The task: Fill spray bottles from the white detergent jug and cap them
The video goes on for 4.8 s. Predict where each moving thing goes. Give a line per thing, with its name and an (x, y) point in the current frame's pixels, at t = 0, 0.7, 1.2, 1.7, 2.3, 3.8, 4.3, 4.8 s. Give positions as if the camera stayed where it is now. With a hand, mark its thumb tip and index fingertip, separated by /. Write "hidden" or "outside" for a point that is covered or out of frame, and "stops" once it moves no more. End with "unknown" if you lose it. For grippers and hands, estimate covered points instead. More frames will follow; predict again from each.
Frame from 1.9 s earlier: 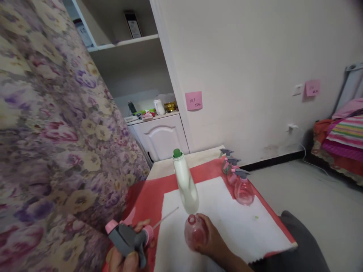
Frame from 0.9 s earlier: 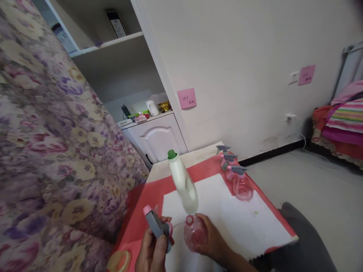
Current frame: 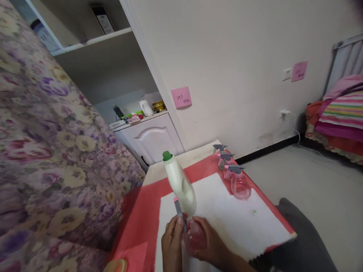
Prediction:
clear pink spray bottle: (195, 236) (196, 237) (195, 240) (195, 241) (191, 249) (192, 250) (190, 254) (189, 251)
grey and pink trigger spray head: (180, 214) (182, 215) (179, 216) (183, 220) (182, 222) (182, 218) stops
left hand: (183, 217)/(186, 215) (182, 220)/(188, 216) (184, 227)/(181, 219) (186, 231)/(186, 219) (184, 231)/(188, 220) (183, 219)/(184, 229) stops
right hand: (195, 259)/(193, 220) (193, 259)/(192, 221) (193, 259)/(193, 221) (192, 260)/(191, 223) (186, 234)/(178, 229) (188, 240)/(183, 227) (181, 232)/(185, 225) (180, 233)/(180, 227)

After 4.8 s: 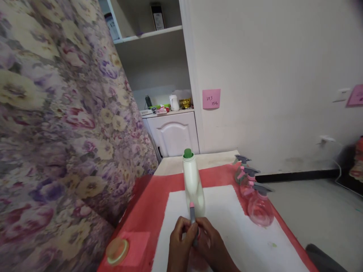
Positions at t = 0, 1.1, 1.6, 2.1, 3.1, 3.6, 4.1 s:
clear pink spray bottle: (197, 258) (199, 260) (199, 256) (199, 257) (200, 253) stops
left hand: (198, 223)/(193, 234) (198, 222)/(194, 232) (193, 219)/(194, 227) (195, 222)/(194, 231) (192, 228)/(195, 226) (201, 260)/(195, 230) (205, 259)/(191, 232)
right hand: (191, 234)/(191, 227) (193, 233)/(193, 229) (195, 238)/(192, 227) (193, 237)/(193, 230) (197, 257)/(200, 225) (206, 260)/(206, 231) (211, 253)/(208, 230)

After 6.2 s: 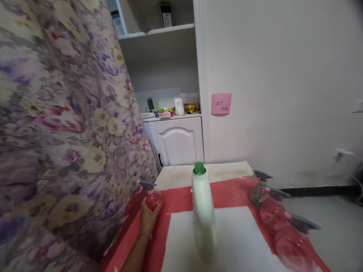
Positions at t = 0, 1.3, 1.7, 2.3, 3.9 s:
clear pink spray bottle: (295, 251) (293, 245) (291, 251) (288, 260) outside
grey and pink trigger spray head: (303, 224) (301, 222) (303, 229) (305, 242) outside
left hand: (159, 202)/(146, 197) (195, 268)/(193, 252) (195, 270)/(193, 254) (197, 271)/(194, 255) outside

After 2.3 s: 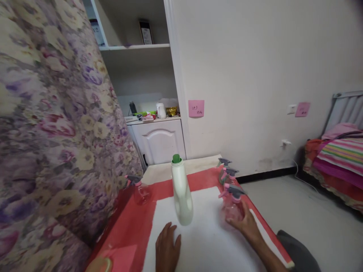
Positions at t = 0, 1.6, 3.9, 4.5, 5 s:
clear pink spray bottle: (233, 211) (188, 249) (185, 246) (188, 255) (188, 257)
grey and pink trigger spray head: (235, 193) (183, 224) (180, 216) stops
left hand: (177, 236)/(176, 227) (193, 246)/(186, 229) (185, 224)/(184, 220) (184, 226)/(184, 220) (184, 229)/(185, 221)
right hand: (226, 220)/(231, 201) (197, 253)/(196, 237) (183, 234)/(182, 230) (183, 235)/(182, 233) (181, 238)/(181, 235)

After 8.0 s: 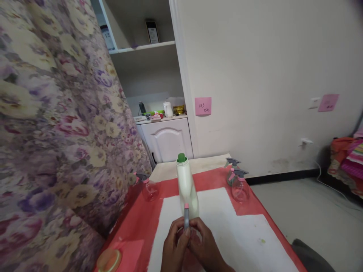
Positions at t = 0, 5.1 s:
grey and pink trigger spray head: (187, 217) (169, 243)
left hand: (188, 228)/(189, 222) (159, 250)/(163, 238)
right hand: (184, 234)/(186, 229) (187, 257)/(194, 230)

